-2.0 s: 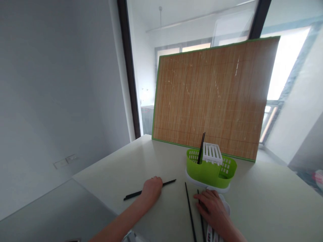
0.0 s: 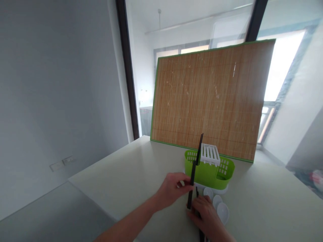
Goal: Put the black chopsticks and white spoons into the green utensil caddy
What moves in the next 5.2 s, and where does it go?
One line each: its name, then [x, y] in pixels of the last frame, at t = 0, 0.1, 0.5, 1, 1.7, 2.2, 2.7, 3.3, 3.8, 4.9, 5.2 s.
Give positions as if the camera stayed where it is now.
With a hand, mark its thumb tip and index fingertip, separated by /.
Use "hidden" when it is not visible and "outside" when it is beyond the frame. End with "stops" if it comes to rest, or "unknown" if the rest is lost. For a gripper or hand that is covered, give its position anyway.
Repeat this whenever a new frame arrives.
pair of black chopsticks: [192, 184] [185, 163] [194, 143] [198, 149] hidden hidden hidden hidden hidden hidden hidden
pair of black chopsticks: [200, 216] [200, 216] [200, 216] [200, 216] [200, 216] [173, 214] [168, 208] [197, 187] [200, 185] [197, 151] [197, 151]
left hand: [193, 187]/[194, 185] [188, 166]/[188, 165] [196, 143]/[194, 142] [197, 152]/[198, 149] [193, 192]/[191, 191] [177, 205]/[178, 200] [173, 201]/[173, 200] [198, 185]/[199, 185] [202, 189]/[202, 186] [197, 153]/[196, 151] [197, 149]/[196, 145]
right hand: [191, 212]/[190, 211] [192, 210]/[189, 205] [195, 206]/[192, 207] [195, 205]/[193, 207] [205, 195]/[201, 189] [203, 196]/[199, 193] [197, 203]/[193, 198] [195, 202]/[198, 208] [195, 203]/[195, 205] [197, 204]/[194, 205] [198, 199]/[196, 201]

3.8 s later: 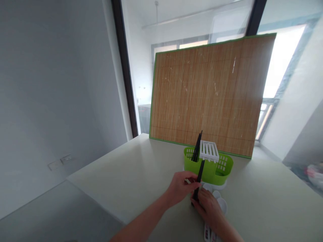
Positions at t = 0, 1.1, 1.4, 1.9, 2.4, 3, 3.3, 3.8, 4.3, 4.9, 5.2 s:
pair of black chopsticks: [199, 182] [196, 148] [196, 148] hidden hidden hidden hidden hidden hidden hidden hidden
white spoon: [207, 229] [207, 229] [207, 229] [207, 229] [197, 191] [199, 186] [195, 173] [191, 148] stops
white spoon: [211, 224] [211, 224] [211, 224] [211, 224] [211, 224] [211, 224] [211, 224] [211, 224] [211, 224] [208, 212] [212, 204]
left hand: [201, 186]/[201, 183] [195, 150]/[195, 149] [196, 146]/[195, 143] [209, 191]/[204, 188] [198, 176]/[198, 176] [198, 182]/[197, 182] [192, 168]/[191, 168] [188, 141]/[187, 142] [186, 146]/[184, 142] [206, 193]/[203, 191] [208, 191]/[206, 188]
right hand: [193, 199]/[194, 201] [196, 200]/[193, 201] [197, 196]/[195, 197] [218, 183]/[216, 181] [210, 185]/[210, 183] [196, 199]/[196, 201] [197, 196]/[195, 192] [200, 193]/[198, 192] [203, 190]/[201, 190] [210, 190]/[212, 195] [214, 185]/[213, 184]

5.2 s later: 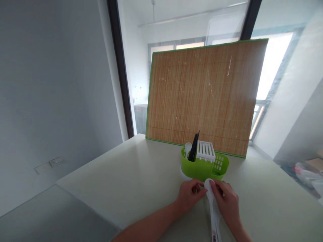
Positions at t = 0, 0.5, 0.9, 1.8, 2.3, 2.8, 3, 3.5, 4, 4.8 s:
white spoon: [211, 205] [210, 200] [196, 160] [188, 148] stops
white spoon: [217, 220] [217, 220] [217, 220] [217, 220] [217, 220] [217, 220] [214, 216] [211, 202] [206, 197] [185, 142]
left hand: [206, 191]/[204, 188] [205, 192]/[203, 194] [189, 152]/[188, 154] [185, 144]/[184, 145] [186, 149]/[184, 149] [199, 189]/[195, 193] [201, 199]/[197, 199] [205, 194]/[204, 188] [205, 197]/[204, 194] [186, 140]/[185, 141]
right hand: [212, 185]/[211, 184] [214, 197]/[211, 188] [214, 186]/[212, 185] [214, 184]/[214, 185] [213, 185]/[213, 186] [216, 192]/[216, 197] [213, 201]/[216, 207] [215, 184]/[214, 181] [212, 192]/[210, 182] [211, 191]/[207, 183]

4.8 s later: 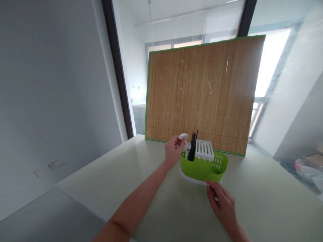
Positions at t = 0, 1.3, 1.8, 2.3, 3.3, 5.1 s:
green utensil caddy: [203, 166] [203, 166] [203, 166] [201, 164] [255, 168] [264, 168]
white spoon: [183, 141] [185, 148] [184, 150] hidden hidden hidden
left hand: [184, 140]/[183, 140] [188, 148]/[187, 149] [182, 170]/[179, 175] [185, 183]/[181, 187] [185, 183]/[181, 187] [182, 181]/[179, 186]
right hand: [210, 190]/[206, 182] [206, 190]/[202, 186] [205, 190]/[201, 186] [214, 176]/[216, 166] [268, 179]/[271, 177] unknown

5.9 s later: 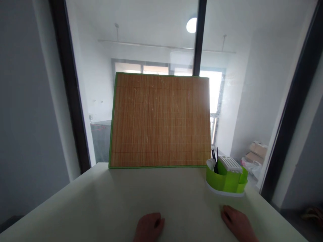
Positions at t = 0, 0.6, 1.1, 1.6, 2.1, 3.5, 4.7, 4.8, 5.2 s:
green utensil caddy: [226, 178] [226, 178] [206, 178] [181, 185] [176, 188] [174, 194] stops
bunch of white spoons: [211, 164] [211, 164] [211, 164] [211, 164] [211, 164] [154, 177] outside outside outside
left hand: [162, 218]/[158, 226] [161, 220]/[158, 228] [162, 221]/[159, 228] [162, 221]/[159, 228] [160, 218]/[158, 223] [159, 166]/[154, 162] [92, 225]/[95, 219] [92, 226]/[95, 216] [99, 215]/[94, 205]
right hand: [223, 211]/[224, 216] [232, 185]/[235, 183] [210, 186]/[214, 183] [184, 195]/[188, 185] [182, 202]/[185, 188] [181, 203]/[182, 194] stops

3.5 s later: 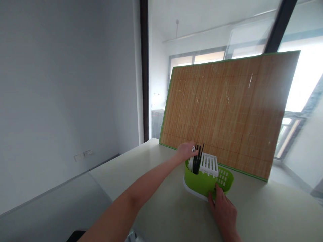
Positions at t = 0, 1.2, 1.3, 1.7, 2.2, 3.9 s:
bunch of white spoons: [191, 159] [140, 181] [139, 181] stops
left hand: [198, 151]/[193, 147] [150, 171]/[151, 168] [149, 171]/[151, 167] [154, 167]/[151, 160] [202, 149]/[198, 149] unknown
right hand: [213, 192]/[216, 185] [213, 193]/[216, 185] [213, 193]/[217, 185] [214, 193]/[217, 185] [214, 194]/[217, 186] [196, 207]/[191, 206]

